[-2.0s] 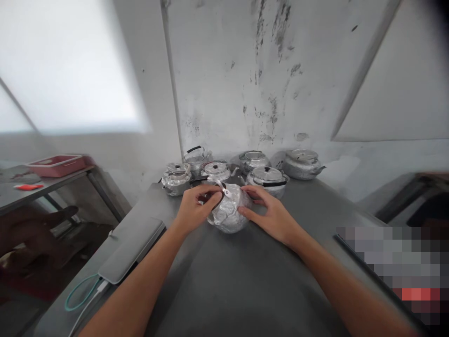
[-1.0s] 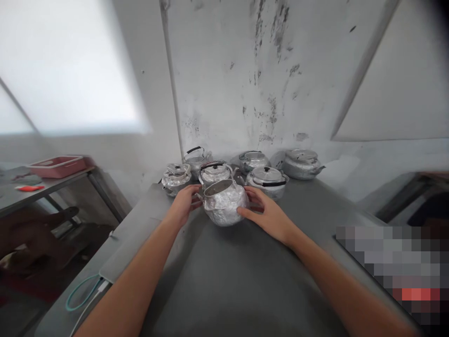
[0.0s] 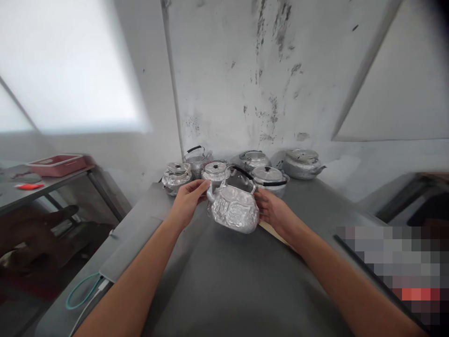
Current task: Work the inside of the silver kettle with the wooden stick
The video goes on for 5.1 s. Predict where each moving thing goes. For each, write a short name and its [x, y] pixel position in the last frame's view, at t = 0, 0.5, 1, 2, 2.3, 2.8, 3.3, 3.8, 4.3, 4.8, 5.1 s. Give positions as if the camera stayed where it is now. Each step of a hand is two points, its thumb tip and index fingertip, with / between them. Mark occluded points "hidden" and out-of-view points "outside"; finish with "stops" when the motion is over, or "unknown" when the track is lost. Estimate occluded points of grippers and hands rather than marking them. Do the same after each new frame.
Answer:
dented lidless silver kettle: [234, 208] [235, 216] [236, 217] [236, 215] [233, 203] [229, 205] [228, 214] [234, 222] [226, 215] [231, 220] [234, 223]
left hand: [209, 181]/[212, 186] [211, 181]/[216, 188] [212, 182]/[217, 190] [218, 188]/[218, 186] [215, 186]/[213, 189] [216, 187]/[206, 196] [215, 189]/[211, 193] [221, 197]/[223, 200] [221, 193]/[220, 197] [210, 184]/[214, 190] [202, 179]/[203, 174]
right hand: [255, 188]/[246, 194] [256, 192]/[252, 192] [255, 193]/[250, 193] [256, 192]/[253, 191] [254, 193]/[249, 193] [249, 196]/[246, 196] [246, 199]/[243, 201] [246, 196]/[242, 196] [248, 193]/[244, 195] [254, 191]/[252, 193] [257, 189]/[253, 190]

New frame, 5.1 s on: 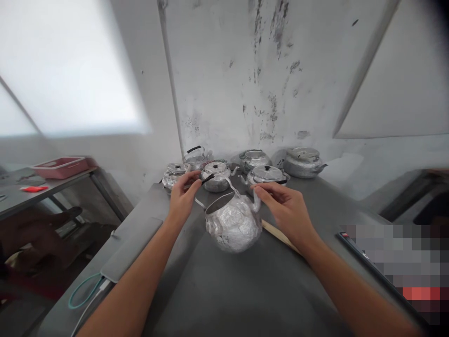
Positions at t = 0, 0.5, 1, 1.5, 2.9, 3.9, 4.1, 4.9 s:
dented lidless silver kettle: [233, 223] [235, 223] [238, 224] [238, 224] [249, 236] [233, 209] [228, 209] [215, 209]
wooden-handled hammer (wooden stick): [274, 230] [274, 230] [274, 230] [274, 230] [274, 230] [274, 230] [274, 230] [255, 217]
left hand: [201, 180]/[202, 174] [208, 181]/[211, 187] [213, 188]/[214, 192] [211, 183]/[218, 194] [234, 202]/[239, 199] [230, 209]/[237, 188] [237, 211]/[232, 191] [203, 186]/[210, 185]
right hand: [255, 188]/[252, 190] [258, 186]/[254, 186] [257, 187]/[252, 189] [257, 187]/[252, 188] [258, 188]/[256, 191] [247, 193]/[247, 201] [242, 205]/[233, 199] [255, 222]/[257, 216]

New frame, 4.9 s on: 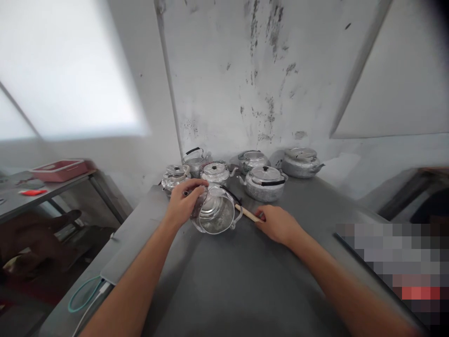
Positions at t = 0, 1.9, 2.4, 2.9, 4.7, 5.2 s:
dented lidless silver kettle: [214, 210] [213, 210] [218, 209] [217, 206] [230, 210] [234, 212]
wooden-handled hammer (wooden stick): [254, 217] hidden hidden [244, 238] hidden hidden
left hand: [202, 187]/[209, 186] [203, 187]/[210, 183] [210, 188]/[215, 183] [211, 189]/[213, 182] [233, 187]/[236, 188] [239, 191]/[240, 190]

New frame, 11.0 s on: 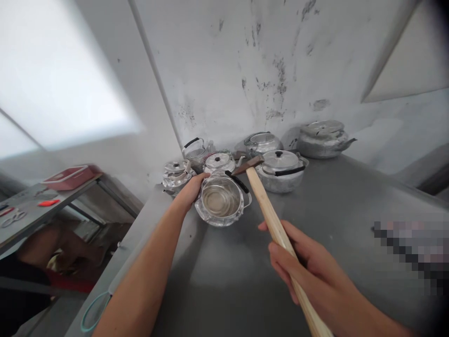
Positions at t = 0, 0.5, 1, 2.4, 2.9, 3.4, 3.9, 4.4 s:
dented lidless silver kettle: [220, 199] [222, 205] [216, 199] [202, 186] [219, 205] [231, 215] [234, 216] [237, 218]
wooden-handled hammer (wooden stick): [276, 234] [275, 240] [276, 245] [259, 229] [255, 239] [255, 253] [256, 258] [257, 257]
left hand: [211, 174]/[216, 180] [215, 180]/[221, 183] [202, 188]/[214, 192] [189, 180]/[200, 181] [200, 181]/[208, 177] [219, 191]/[226, 183] [223, 190]/[230, 181] [225, 191]/[232, 183]
right hand: [266, 238]/[257, 224] [267, 247]/[255, 232] [269, 262]/[255, 239] [272, 259]/[275, 269] [271, 266]/[273, 279] [259, 263]/[255, 277] [257, 265]/[249, 243] [259, 262]/[250, 244]

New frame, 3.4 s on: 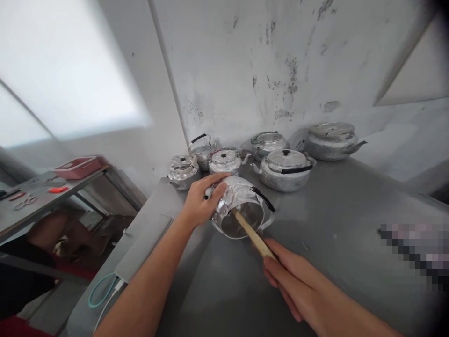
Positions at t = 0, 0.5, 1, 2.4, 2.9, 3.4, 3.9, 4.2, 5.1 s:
right hand: [263, 255]/[258, 268] [261, 256]/[253, 236] stops

